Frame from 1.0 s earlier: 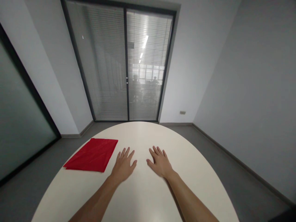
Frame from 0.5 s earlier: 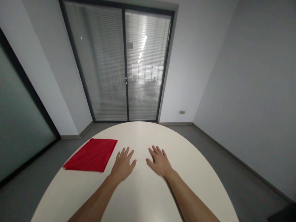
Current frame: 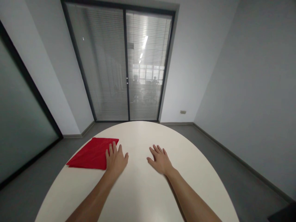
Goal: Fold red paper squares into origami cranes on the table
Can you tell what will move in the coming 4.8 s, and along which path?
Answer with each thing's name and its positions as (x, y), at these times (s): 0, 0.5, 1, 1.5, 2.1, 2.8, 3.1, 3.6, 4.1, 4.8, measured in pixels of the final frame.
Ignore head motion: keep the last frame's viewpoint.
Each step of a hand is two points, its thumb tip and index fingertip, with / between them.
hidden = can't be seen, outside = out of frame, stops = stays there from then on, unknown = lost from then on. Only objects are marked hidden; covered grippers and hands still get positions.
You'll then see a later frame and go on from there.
red paper square: (95, 153) (100, 151) (100, 150) (100, 150) (100, 150) (134, 154) (135, 157) (143, 167) (142, 166) (144, 159)
left hand: (125, 153)/(120, 145) (124, 155)/(121, 147) (123, 153)/(119, 147) (121, 153)/(117, 148) (121, 152)/(118, 146) (144, 166)/(146, 154) (138, 164)/(136, 152) (138, 165)/(140, 155) (137, 163)/(139, 155) (136, 161)/(138, 153)

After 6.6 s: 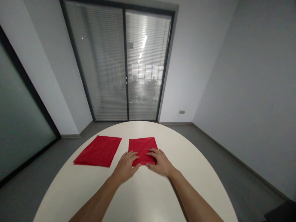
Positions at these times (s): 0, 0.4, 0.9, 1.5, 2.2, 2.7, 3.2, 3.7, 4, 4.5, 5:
red paper square: (143, 151) (143, 150) (144, 149) (144, 150) (144, 152) (144, 154) (144, 156) (143, 157) (143, 157) (144, 157) (142, 155)
left hand: (139, 163)/(140, 158) (139, 162)/(139, 158) (132, 156)/(134, 156) (131, 154)/(131, 154) (131, 155)/(130, 149) (131, 155)/(131, 148) (140, 163)/(140, 153) (137, 163)/(138, 153) (136, 161)/(136, 151) (139, 164)/(136, 153) (140, 164)/(139, 154)
right hand: (147, 165)/(146, 154) (148, 161)/(147, 154) (150, 163)/(149, 153) (157, 150)/(154, 152) (158, 148)/(156, 149) (156, 151)/(156, 144) (154, 152)/(153, 144) (146, 159)/(148, 149) (148, 158)/(151, 148) (149, 158)/(153, 147) (144, 164)/(145, 151)

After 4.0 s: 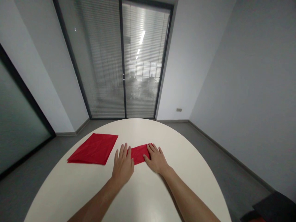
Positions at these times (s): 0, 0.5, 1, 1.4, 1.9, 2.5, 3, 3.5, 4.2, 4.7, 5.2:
left hand: (132, 158)/(132, 148) (135, 161)/(133, 150) (136, 161)/(135, 151) (136, 160)/(135, 152) (134, 157)/(134, 151) (133, 157)/(136, 153) (127, 149)/(130, 148) (126, 148)/(125, 142) (136, 163)/(140, 154) (133, 160)/(133, 151) (135, 161)/(137, 152)
right hand: (144, 155)/(147, 145) (145, 155)/(149, 144) (140, 161)/(141, 148) (141, 160)/(141, 149) (141, 159)/(140, 151) (143, 155)/(140, 151) (145, 149)/(145, 149) (148, 144)/(148, 147) (137, 160)/(138, 150) (138, 160)/(141, 148) (146, 153)/(149, 144)

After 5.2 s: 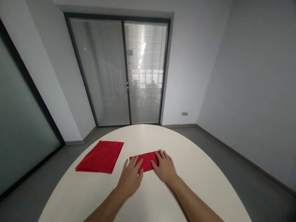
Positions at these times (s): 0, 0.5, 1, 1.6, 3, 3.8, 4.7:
left hand: (141, 170)/(143, 160) (144, 170)/(144, 160) (144, 170)/(145, 161) (144, 172)/(146, 162) (135, 157)/(137, 154) (136, 157)/(135, 157) (136, 166)/(141, 163)
right hand: (153, 161)/(155, 151) (156, 158)/(156, 146) (156, 152)/(160, 146) (154, 153)/(157, 144) (149, 158)/(147, 154) (150, 154)/(151, 147) (143, 178)/(141, 164)

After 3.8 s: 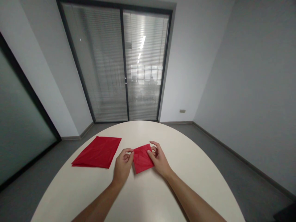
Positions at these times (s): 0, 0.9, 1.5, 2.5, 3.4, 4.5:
left hand: (134, 153)/(133, 152) (134, 161)/(139, 158) (137, 164)/(140, 161) (134, 160)/(139, 154) (137, 162)/(140, 160) (139, 166)/(141, 163)
right hand: (148, 150)/(149, 143) (140, 172)/(138, 159) (146, 158)/(145, 163) (149, 156)/(145, 151) (137, 171)/(141, 155) (145, 166)/(141, 159)

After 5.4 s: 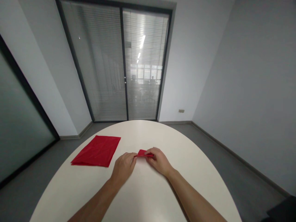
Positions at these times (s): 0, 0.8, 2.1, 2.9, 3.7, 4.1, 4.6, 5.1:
left hand: (135, 157)/(137, 156) (131, 158)/(134, 150) (136, 159)/(139, 160) (135, 161)/(141, 157) (137, 163)/(142, 157) (136, 160)/(140, 161) (138, 160)/(140, 162) (134, 156)/(137, 156)
right hand: (149, 158)/(145, 155) (147, 160)/(144, 161) (151, 154)/(148, 147) (141, 164)/(138, 154) (143, 166)/(141, 154) (144, 162)/(139, 157) (143, 160)/(141, 160) (149, 156)/(148, 157)

